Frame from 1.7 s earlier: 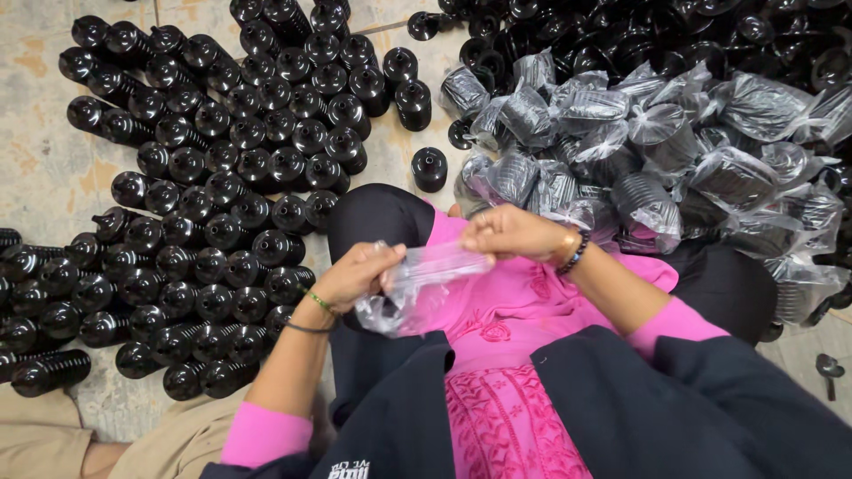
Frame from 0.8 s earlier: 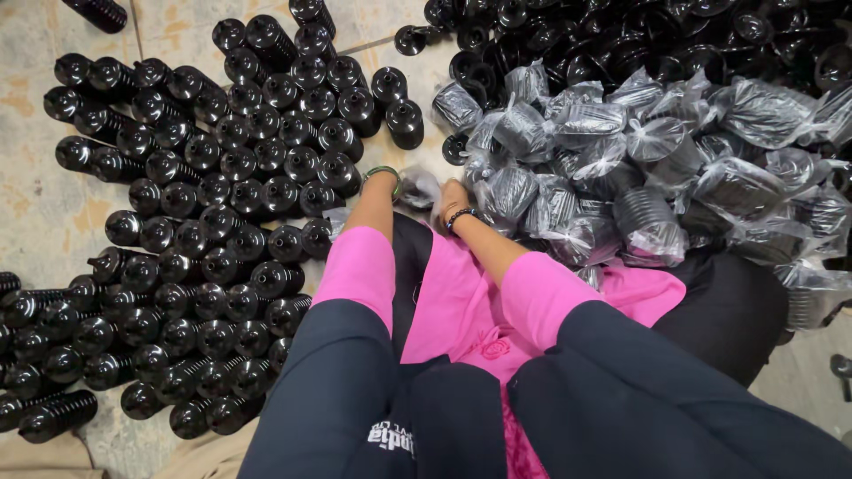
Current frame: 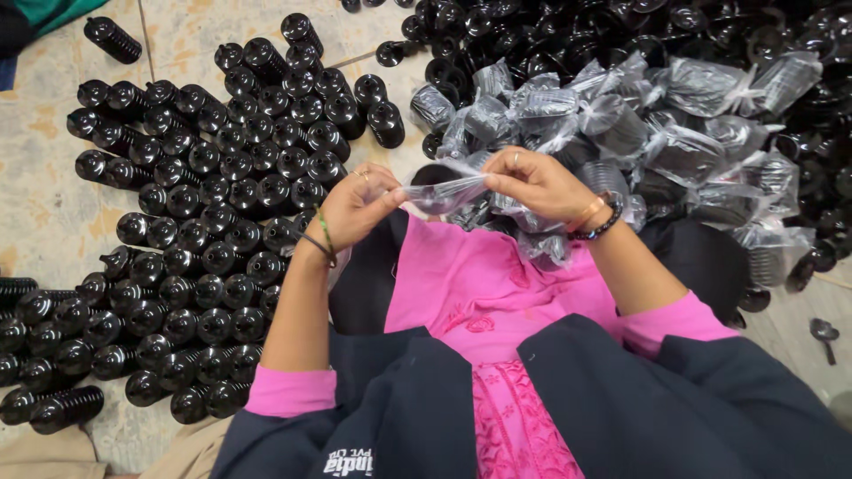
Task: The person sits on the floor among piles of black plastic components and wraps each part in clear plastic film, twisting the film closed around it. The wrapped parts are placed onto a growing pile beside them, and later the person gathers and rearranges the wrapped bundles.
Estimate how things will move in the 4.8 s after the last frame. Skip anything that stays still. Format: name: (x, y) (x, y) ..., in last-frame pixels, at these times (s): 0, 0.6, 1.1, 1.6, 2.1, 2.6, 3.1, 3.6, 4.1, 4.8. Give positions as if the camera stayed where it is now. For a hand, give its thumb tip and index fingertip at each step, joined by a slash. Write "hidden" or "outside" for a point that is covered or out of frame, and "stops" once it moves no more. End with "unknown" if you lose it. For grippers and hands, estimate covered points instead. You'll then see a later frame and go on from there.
black ribbed plastic cylinder: (437, 190) (482, 239) (493, 255) (482, 250) (473, 252) (485, 268) (475, 249) (466, 241) (478, 272) (470, 279)
clear plastic bag: (443, 192) (474, 225) (488, 240) (478, 238) (467, 240) (478, 256) (471, 240) (464, 235) (475, 262) (468, 271)
clear plastic bag: (387, 243) (408, 292) (410, 315) (398, 304) (388, 295) (376, 284) (427, 284) (406, 264) (381, 288) (388, 315)
left hand: (396, 197)/(395, 198) (458, 197)/(470, 210) (481, 237)/(470, 240) (469, 237)/(460, 239) (456, 224)/(451, 233) (470, 254)/(467, 251) (459, 234)/(461, 238) (446, 225)/(443, 229) (474, 243)/(462, 244) (468, 249)/(458, 249)
right hand: (491, 179)/(485, 179) (489, 249)/(481, 240) (497, 235)/(490, 219) (480, 268)/(470, 230) (477, 248)/(487, 246) (483, 248)/(487, 246) (482, 250)/(482, 229) (489, 250)/(494, 248) (483, 253)/(477, 239) (479, 259)/(482, 255)

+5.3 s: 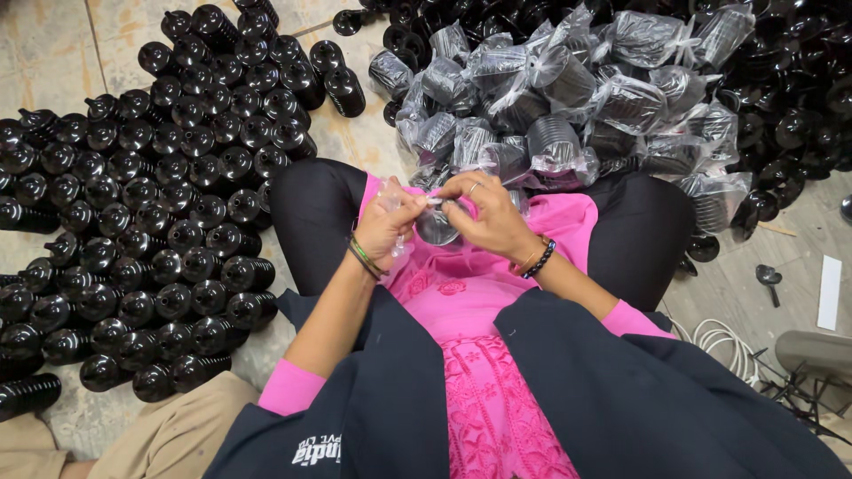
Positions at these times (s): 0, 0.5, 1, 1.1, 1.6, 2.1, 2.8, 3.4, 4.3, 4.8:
black ribbed plastic cylinder: (435, 225) (467, 174) hidden hidden hidden hidden hidden hidden hidden hidden
clear plastic bag: (435, 220) (470, 168) hidden hidden hidden hidden hidden hidden hidden hidden
black ribbed plastic cylinder: (345, 92) (345, 92) (345, 92) (342, 90) (378, 151) (367, 145) (367, 145) (367, 145) (377, 140) (371, 213)
clear plastic bag: (393, 226) (382, 246) (369, 214) (365, 214) (365, 204) (379, 216) (370, 247) (390, 251) (379, 157) (372, 213)
left hand: (422, 200)/(419, 209) (397, 181)/(402, 183) (323, 161)/(339, 166) (325, 162)/(342, 168) (342, 150)/(349, 148) (351, 152)/(353, 147) (356, 178)/(391, 172) (345, 201)/(348, 205) (372, 109)/(370, 121) (369, 146)/(365, 167)
right hand: (445, 212)/(445, 199) (503, 138)/(496, 140) (395, 83)/(402, 55) (337, 95)/(346, 56) (365, 155)/(367, 137) (387, 142)/(384, 140) (414, 153)/(412, 164) (403, 206)/(408, 210) (388, 131)/(388, 137) (425, 160)/(426, 173)

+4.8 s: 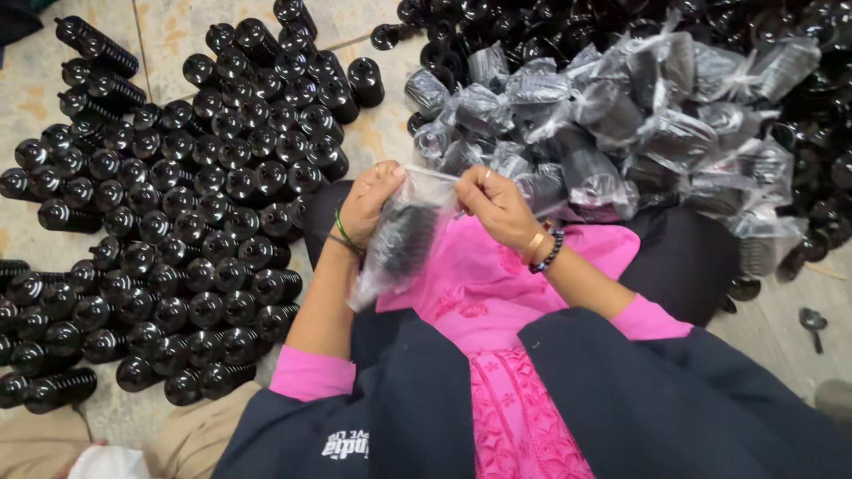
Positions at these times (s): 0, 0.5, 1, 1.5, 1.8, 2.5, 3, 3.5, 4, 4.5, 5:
black ribbed plastic cylinder: (403, 239) (453, 227) (478, 247) (470, 285) (463, 280) (470, 284) (466, 253) (483, 278) (469, 267) (473, 280) (475, 277)
clear plastic bag: (402, 236) (452, 215) (476, 233) (467, 268) (459, 265) (467, 271) (462, 243) (480, 264) (466, 256) (471, 267) (468, 264)
left hand: (403, 170)/(398, 189) (417, 228)/(395, 228) (457, 214)/(453, 225) (466, 249)/(452, 252) (451, 244)/(442, 250) (466, 249)/(451, 254) (442, 237)/(430, 247) (474, 244)/(464, 243) (463, 254)/(458, 256) (466, 246)/(458, 246) (451, 239)/(441, 239)
right hand: (459, 186)/(459, 198) (494, 213)/(510, 208) (486, 219)/(492, 213) (474, 272)/(463, 251) (466, 257)/(473, 253) (476, 257)/(478, 250) (487, 238)/(490, 238) (486, 241)/(488, 239) (473, 257)/(477, 254) (475, 254)/(477, 251) (477, 253)/(473, 246)

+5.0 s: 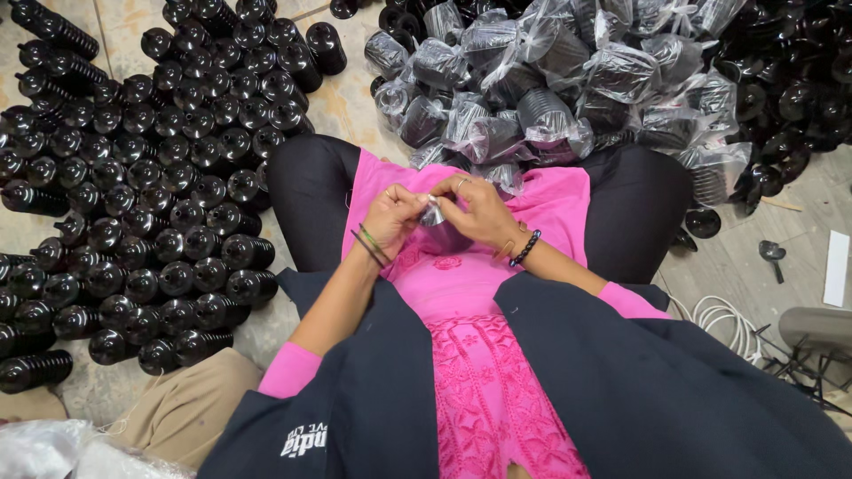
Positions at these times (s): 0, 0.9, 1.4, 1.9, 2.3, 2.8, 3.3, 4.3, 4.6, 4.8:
black ribbed plastic cylinder: (439, 225) (543, 129) hidden hidden hidden hidden hidden hidden hidden hidden
clear plastic bag: (435, 218) (543, 129) hidden hidden hidden hidden hidden hidden hidden hidden
bunch of wrapped black parts: hidden (522, 139) (503, 165) (470, 153) (347, 203) (278, 270) (524, 167) (670, 281) (662, 296) (699, 287)
left hand: (419, 198)/(410, 199) (518, 161)/(493, 107) (492, 157)/(475, 157) (431, 145)/(458, 144) (295, 216)/(337, 191) (217, 288)/(255, 248) (481, 151)/(509, 159) (686, 277)/(662, 239) (677, 305)/(669, 286) (653, 298)/(661, 290)
right hand: (440, 201)/(436, 195) (554, 98)/(564, 88) (516, 141)/(516, 108) (505, 128)/(492, 107) (373, 168)/(357, 137) (289, 238)/(281, 211) (566, 149)/(542, 130) (742, 273)/(723, 284) (699, 203)/(738, 197) (649, 184)/(695, 147)

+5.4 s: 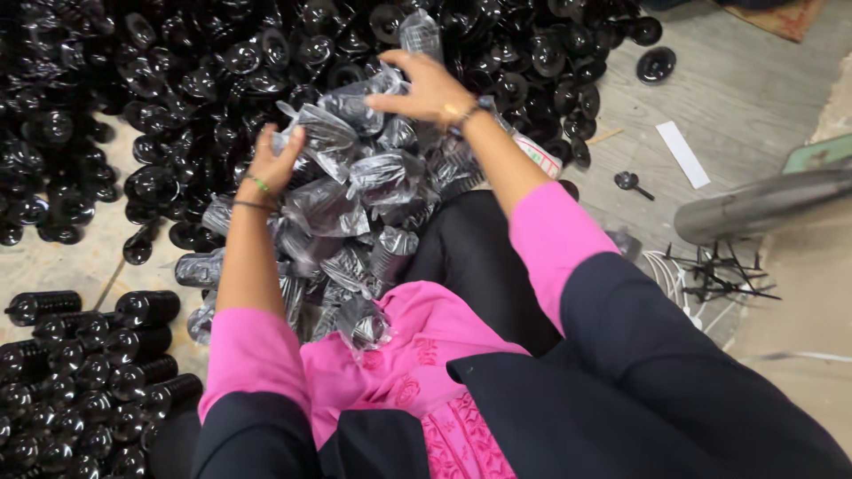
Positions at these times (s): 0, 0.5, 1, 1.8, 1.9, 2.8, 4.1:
bunch of wrapped black parts: (353, 133) (394, 137) (568, 195) (605, 287) (625, 300) (689, 291) (689, 291)
wrapped black cylinder: (421, 36) (421, 36) (421, 36) (421, 36) (421, 36) (421, 36) (395, 64)
wrapped black cylinder: hidden hidden (380, 96) (380, 96) (380, 96) (380, 96) (342, 98)
left hand: (306, 120)/(283, 112) (404, 185)/(377, 147) (548, 249)/(539, 192) (560, 252)/(544, 213) (572, 291)/(570, 249) (598, 290)/(601, 278) (366, 122)/(320, 88)
right hand: (368, 106)/(380, 53) (420, 145)/(404, 88) (601, 191)/(580, 137) (552, 246)/(546, 237) (567, 285)/(566, 265) (500, 126)/(523, 59) (396, 99)/(413, 24)

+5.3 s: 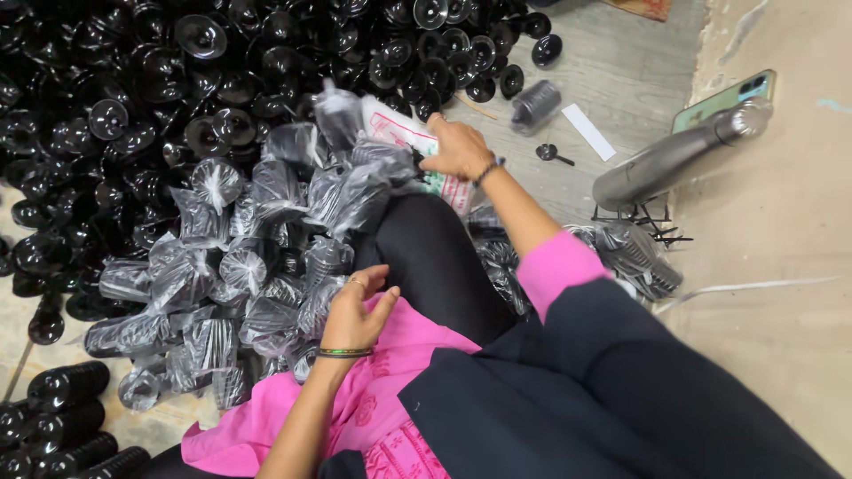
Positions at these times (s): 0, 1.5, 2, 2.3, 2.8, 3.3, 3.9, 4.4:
printed packet of plastic bags: (419, 153) (273, 162) (141, 265) (159, 340) (298, 222) (497, 126) (381, 126) (424, 146)
wrapped black cylinder: (535, 106) (456, 141) hidden hidden hidden hidden hidden hidden
left hand: (394, 292)/(383, 269) (290, 218)/(271, 210) (190, 318)/(141, 305) (192, 386)/(154, 379) (304, 270)/(290, 251) (338, 245)/(299, 217) (292, 320)/(271, 303) (266, 343)/(239, 331)
right hand: (424, 165)/(434, 128) (451, 153)/(471, 120) (415, 155)/(427, 121) (379, 147)/(373, 104) (461, 190)/(462, 160) (487, 127)/(496, 115) (375, 131)/(373, 113) (412, 151)/(439, 137)

